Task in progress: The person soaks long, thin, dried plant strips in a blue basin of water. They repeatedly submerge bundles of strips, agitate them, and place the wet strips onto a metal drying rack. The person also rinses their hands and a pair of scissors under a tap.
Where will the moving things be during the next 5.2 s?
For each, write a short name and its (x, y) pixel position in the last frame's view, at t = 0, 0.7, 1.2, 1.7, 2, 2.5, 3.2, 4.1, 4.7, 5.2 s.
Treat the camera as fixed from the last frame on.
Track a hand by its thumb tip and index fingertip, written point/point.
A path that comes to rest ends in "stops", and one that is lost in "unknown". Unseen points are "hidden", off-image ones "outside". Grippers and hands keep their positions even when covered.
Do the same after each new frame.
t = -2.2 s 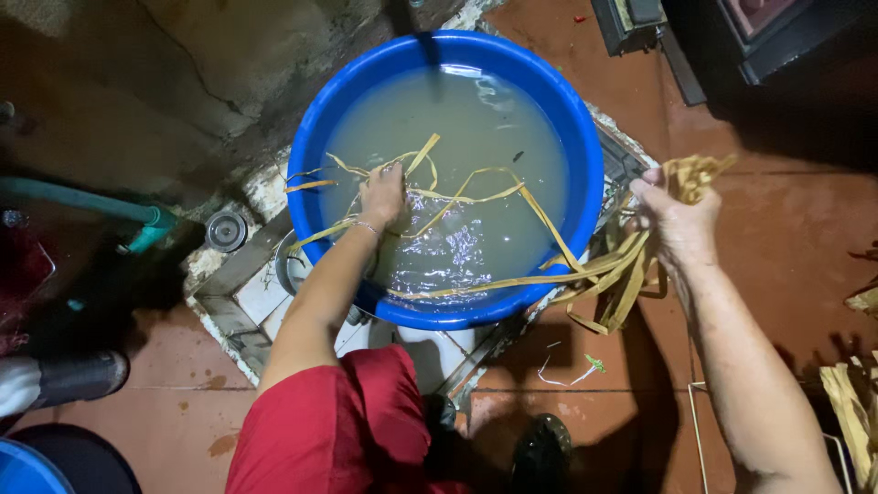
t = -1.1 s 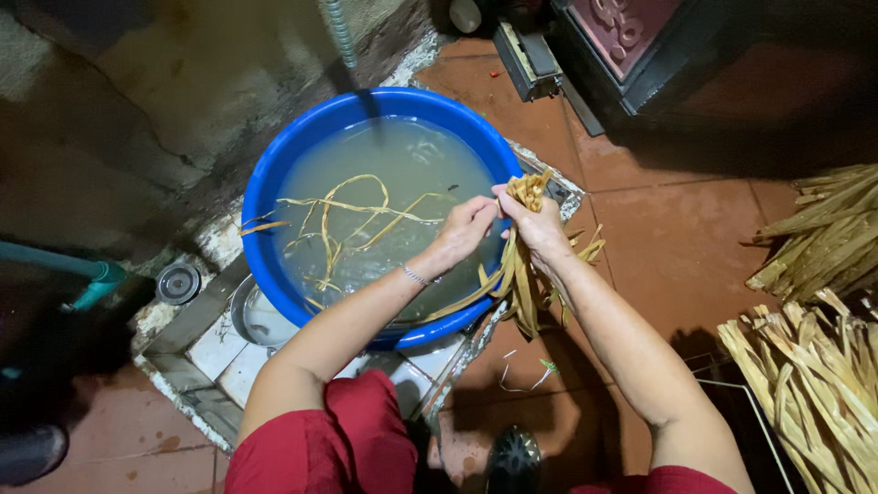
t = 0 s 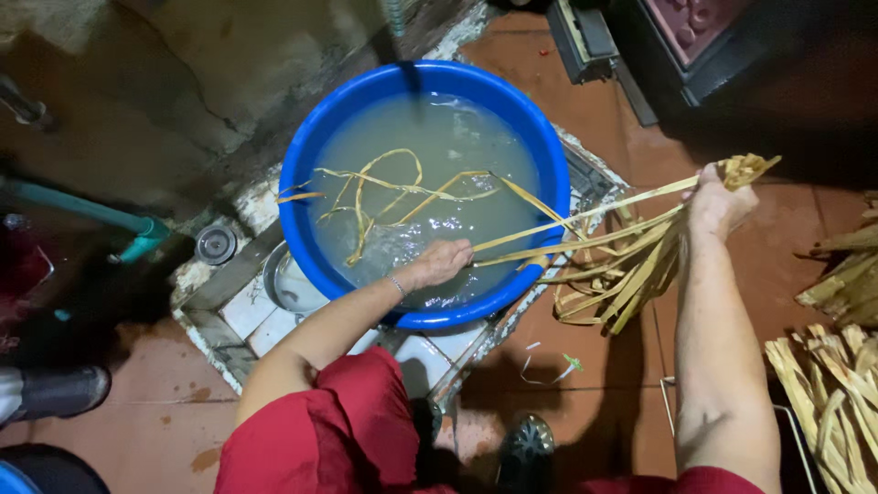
bundle of dried plant strips: (656, 242) (584, 237) (557, 247) (590, 244) (664, 237) (628, 218) (555, 250) (602, 237) (661, 233) (685, 221)
left hand: (469, 254)/(466, 258) (463, 201)/(472, 185) (510, 200)/(516, 203) (532, 234)/(534, 239) (472, 262)/(468, 261) (398, 218)/(402, 218) (491, 184)/(499, 184) (494, 228)/(495, 241) (447, 264)/(447, 276) (388, 270)/(392, 276)
right hand: (706, 168)/(706, 171) (584, 178)/(583, 176) (543, 186)/(540, 185) (616, 176)/(619, 172) (729, 175)/(747, 173) (669, 149)/(674, 151) (533, 185)/(531, 175) (636, 144)/(637, 150) (731, 161)/(738, 159) (782, 141)/(785, 142)

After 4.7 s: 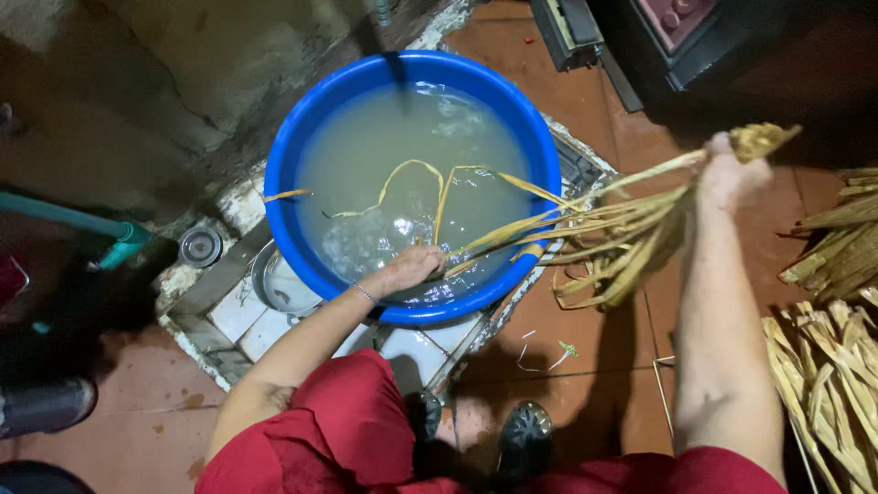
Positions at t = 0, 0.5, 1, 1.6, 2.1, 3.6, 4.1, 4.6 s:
bundle of dried plant strips: (650, 220) (674, 207) (640, 197) (554, 222) (542, 236) (626, 139) (572, 63) (482, 87)
left hand: (438, 257)/(438, 269) (379, 265)/(382, 270) (385, 202)/(398, 219) (444, 163)/(459, 158) (512, 180)/(514, 170) (583, 236)/(583, 135) (565, 144)/(533, 56) (346, 98)/(359, 59)
right hand: (719, 145)/(726, 143) (769, 124)/(771, 125) (669, 136)/(683, 127) (534, 158)/(536, 157) (526, 168)/(528, 169) (686, 34)/(674, 44) unknown

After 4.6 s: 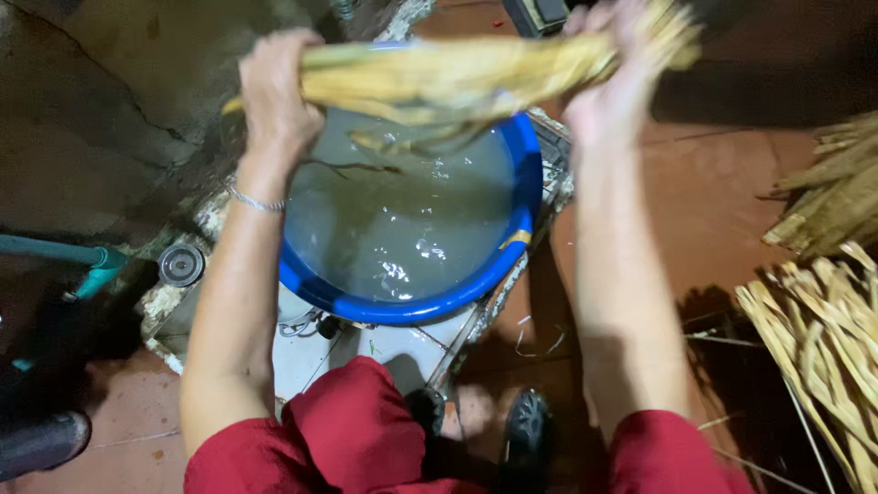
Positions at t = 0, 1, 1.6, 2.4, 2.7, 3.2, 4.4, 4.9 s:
bundle of dried plant strips: (453, 77) (400, 262) (389, 271) (370, 266) (389, 246) (476, 215) (466, 154) (464, 184)
single dried plant strip: (261, 196) (261, 196) (261, 196) (261, 196) (261, 196) (261, 196) (261, 196) (292, 226)
left hand: (315, 98)/(325, 57) (425, 260)/(423, 235) (439, 234)/(440, 223) (451, 239)/(442, 211) (432, 256)/(434, 238) (393, 223)/(395, 220) (389, 230)/(384, 227) (287, 193)/(285, 193)

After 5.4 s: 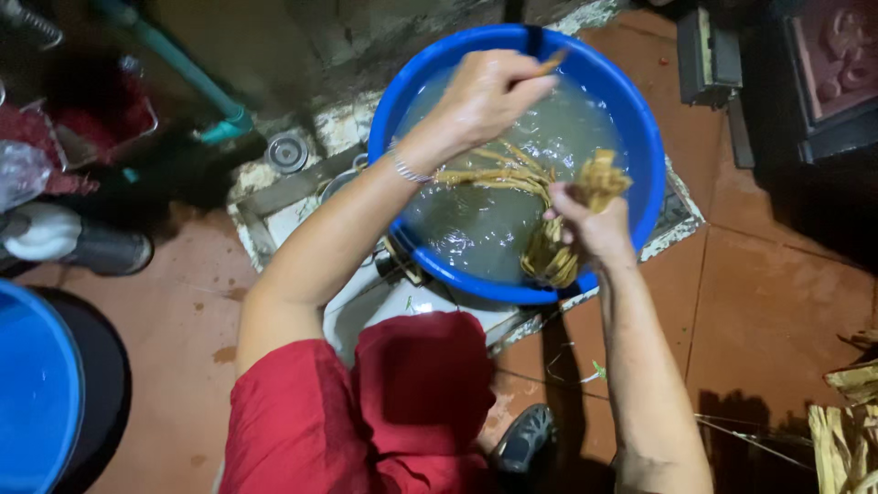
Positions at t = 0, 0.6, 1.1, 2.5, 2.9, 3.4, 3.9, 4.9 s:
bundle of dried plant strips: (557, 242) (531, 260) (555, 255) (645, 255) (659, 248) (669, 245) (679, 243) (643, 255)
single dried plant strip: (466, 137) (579, 190) (493, 228) (598, 241) (639, 240) (621, 243) (606, 244) hidden
single dried plant strip: hidden hidden hidden (383, 262) (383, 262) (383, 262) (397, 259) (364, 224)
left hand: (551, 80)/(539, 87) (616, 162)/(624, 122) (550, 214)/(551, 213) (566, 251)/(560, 249) (516, 244)/(512, 241) (510, 239)/(513, 232) (395, 228)/(396, 232) (403, 212)/(409, 207)
right hand: (556, 195)/(556, 191) (576, 202)/(587, 182) (594, 195)/(596, 189) (802, 223)/(800, 234) outside unknown

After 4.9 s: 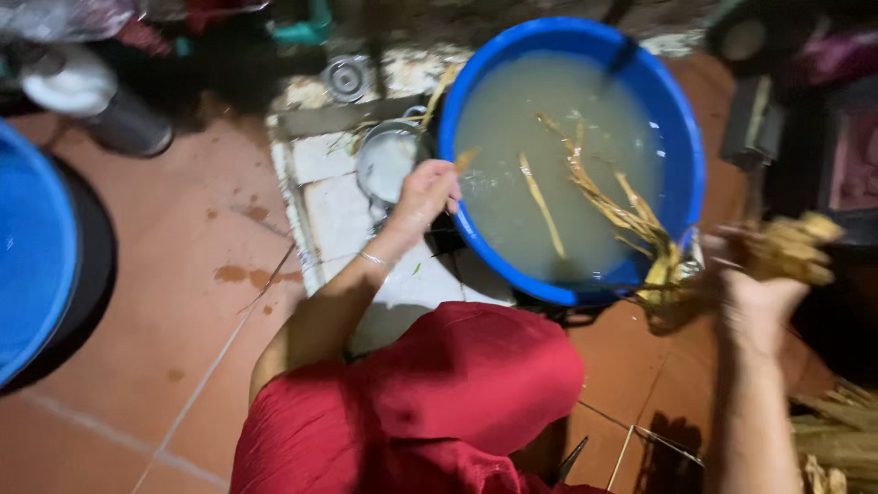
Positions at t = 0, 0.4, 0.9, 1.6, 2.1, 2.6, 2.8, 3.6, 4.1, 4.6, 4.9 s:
bundle of dried plant strips: (669, 281) (653, 263) (670, 291) (642, 272) (638, 249) (643, 255) (645, 249) (667, 264) (665, 273) (652, 274) (649, 274)
single dried plant strip: (453, 172) (662, 219) (660, 245) (678, 224) (632, 247) (638, 253) (635, 251) hidden hidden hidden hidden
bent dried plant strip: (438, 93) (438, 93) (438, 93) (438, 93) (438, 93) (411, 93) (376, 76) (616, 151) (656, 190) (646, 236) (648, 247)
left hand: (453, 175)/(458, 171) (670, 211)/(683, 204) (622, 256)/(610, 254) (507, 190)/(507, 192) (412, 115)/(415, 107) (404, 114)/(407, 108) (381, 87)/(381, 82) (613, 151)/(629, 126) (620, 185)/(650, 163) (631, 232)/(639, 224) (670, 233)/(661, 234)
right hand: (715, 248)/(732, 235) (694, 199)/(707, 202) (793, 235)/(814, 246) (783, 244)/(786, 244) (705, 262)/(719, 244) (709, 270)/(719, 264) (704, 267)/(715, 262) (688, 218)/(695, 216) (708, 221)/(710, 221) (696, 231)/(694, 222) (696, 226)/(698, 226)

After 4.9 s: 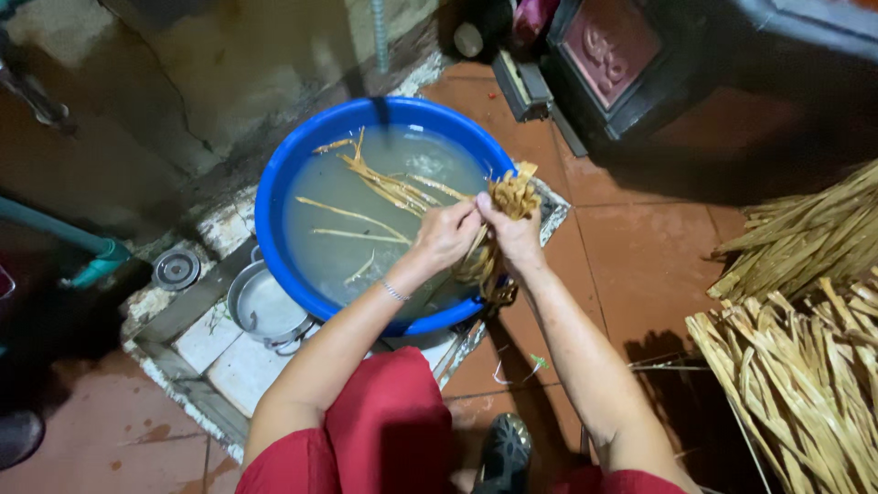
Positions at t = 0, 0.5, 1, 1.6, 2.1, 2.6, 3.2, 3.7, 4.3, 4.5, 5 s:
bundle of dried plant strips: (483, 254) (526, 238) (564, 212) (573, 170) (496, 160) (388, 245) (371, 300) (477, 233) (499, 211) (495, 198) (405, 160)
bent dried plant strip: (475, 231) (513, 211) (545, 194) hidden hidden hidden hidden hidden hidden hidden hidden
left hand: (475, 212)/(474, 215) (462, 250)/(450, 254) (409, 259)/(410, 256) (378, 267)/(358, 213) (476, 212)/(472, 171) (371, 259)/(374, 236) (369, 297)/(372, 296) (428, 277)/(420, 211) (536, 166)/(520, 171) (550, 121)/(534, 144) outside/(318, 17)
right hand: (481, 198)/(486, 196) (575, 161)/(592, 163) (659, 139)/(664, 144) (666, 97)/(663, 90) (600, 78)/(573, 84) (460, 205)/(462, 202) (432, 250)/(440, 241) (534, 164)/(537, 166) (479, 233)/(514, 176) (464, 202)/(478, 188) (435, 254)/(436, 246)

